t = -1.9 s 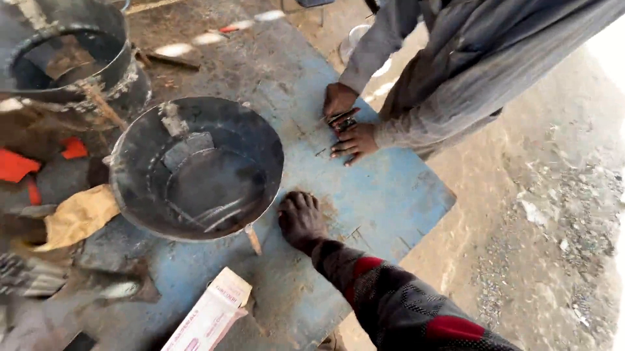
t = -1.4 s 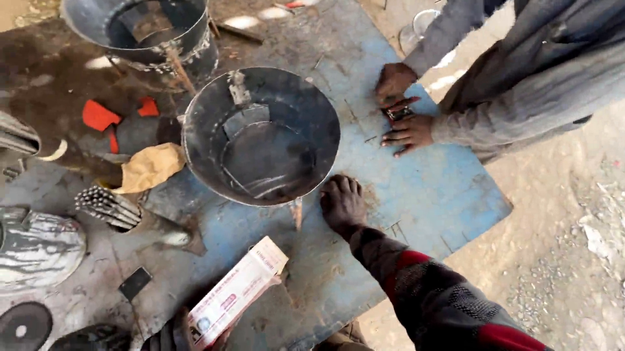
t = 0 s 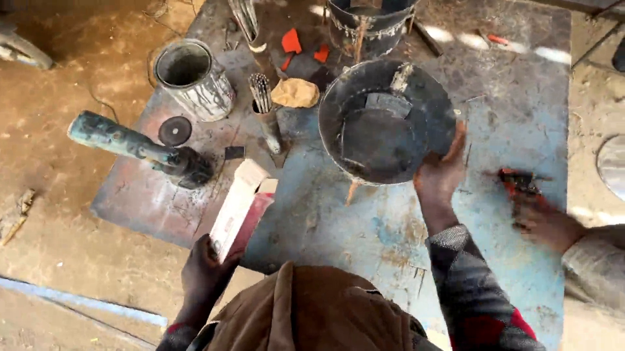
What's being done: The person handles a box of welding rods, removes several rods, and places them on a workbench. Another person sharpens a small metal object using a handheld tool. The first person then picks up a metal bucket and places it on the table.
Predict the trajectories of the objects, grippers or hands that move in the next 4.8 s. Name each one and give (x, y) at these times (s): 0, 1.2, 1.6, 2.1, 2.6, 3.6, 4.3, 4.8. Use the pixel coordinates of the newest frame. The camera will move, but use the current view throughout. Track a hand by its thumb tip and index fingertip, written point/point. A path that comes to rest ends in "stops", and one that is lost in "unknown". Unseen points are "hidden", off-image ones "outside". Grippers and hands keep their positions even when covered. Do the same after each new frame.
dark metal bucket with welded legs: (387, 123) (371, 138) (366, 157) (360, 159) (365, 161) (387, 141) (393, 139) (380, 124)
pink and white HERO welding rod box: (239, 214) (251, 195) stops
left hand: (242, 253)/(211, 238) (304, 205)/(280, 188) (320, 187)/(304, 175) (319, 188)/(300, 172) (312, 187)/(308, 178) (334, 128)/(328, 125) (347, 182)/(334, 162) (330, 151)/(320, 140)
right hand: (433, 160)/(465, 125) (438, 187)/(439, 172) (427, 223)/(412, 203) (433, 99)/(423, 90) (445, 143)/(409, 156) (386, 236)/(401, 211) (392, 217)/(413, 198) (367, 260)/(378, 230)

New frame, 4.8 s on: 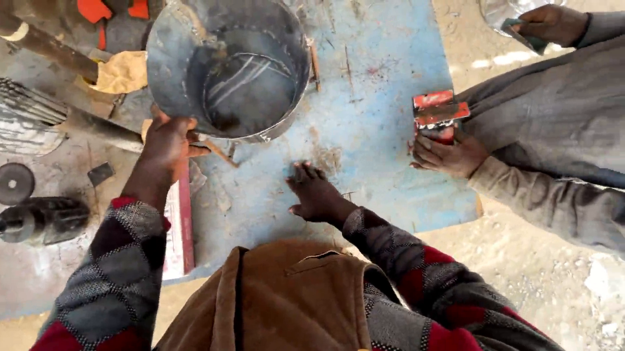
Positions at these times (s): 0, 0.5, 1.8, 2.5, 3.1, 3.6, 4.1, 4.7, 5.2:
left hand: (191, 124)/(179, 115) (188, 120)/(182, 112) (207, 222)/(210, 217) (245, 224)/(235, 215) (232, 248)/(205, 218) (234, 248)/(206, 217) (241, 251)/(205, 217) (234, 259)/(207, 217) (234, 258)/(207, 218)
right hand: (291, 211)/(290, 178) (317, 195)/(315, 172) (339, 181)/(330, 174) (335, 217)/(336, 202) (328, 219)/(327, 198) (326, 225)/(324, 203) (326, 227)/(324, 204) stops

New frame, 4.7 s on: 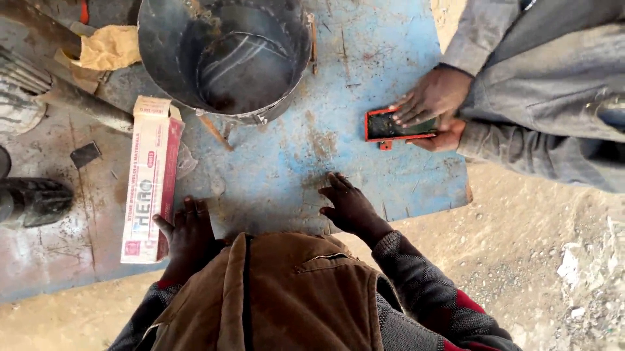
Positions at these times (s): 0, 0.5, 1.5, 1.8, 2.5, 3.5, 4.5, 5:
left hand: (227, 243)/(200, 200) (227, 242)/(200, 201) (227, 243)/(199, 202) (227, 243)/(199, 202) (229, 242)/(199, 201) (131, 186)/(122, 178) stops
right hand: (320, 211)/(320, 192) (321, 212)/(320, 193) (319, 213)/(318, 194) (320, 213)/(319, 194) (316, 215)/(314, 192) (271, 160)/(284, 149) (268, 160)/(278, 149) (267, 160)/(278, 149)

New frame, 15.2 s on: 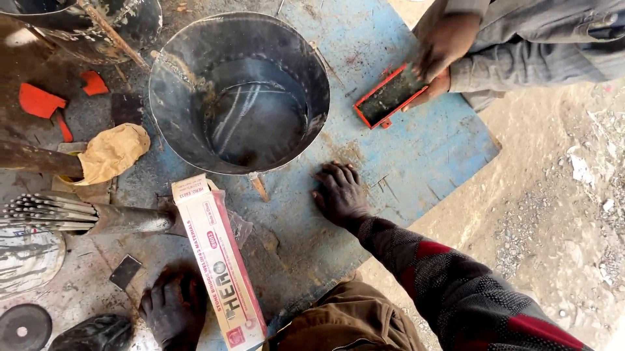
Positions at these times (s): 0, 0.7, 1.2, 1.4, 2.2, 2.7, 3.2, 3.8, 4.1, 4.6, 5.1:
red welded metal casing: (391, 97) (391, 97) (392, 97) (391, 97) (395, 158) (370, 185) (378, 188) (401, 188) (417, 176) (441, 174) (438, 187)
left hand: (191, 281)/(180, 275) (187, 294)/(183, 284) outside/(286, 348) (324, 324)/(320, 315) (387, 192)/(395, 167) (360, 193)/(356, 197) (378, 216)/(366, 203) (392, 220)/(379, 194) (408, 204)/(398, 181) (428, 210)/(422, 199) (425, 196)/(422, 207)
right hand: (313, 192)/(318, 176) (352, 176)/(348, 167) (381, 132)/(389, 134) (385, 127)/(389, 133) (410, 193)/(401, 194) (446, 209)/(436, 208) (415, 191)/(413, 179) (433, 185)/(424, 177) (452, 173)/(438, 165) (448, 182)/(450, 147) (475, 164)/(453, 150)

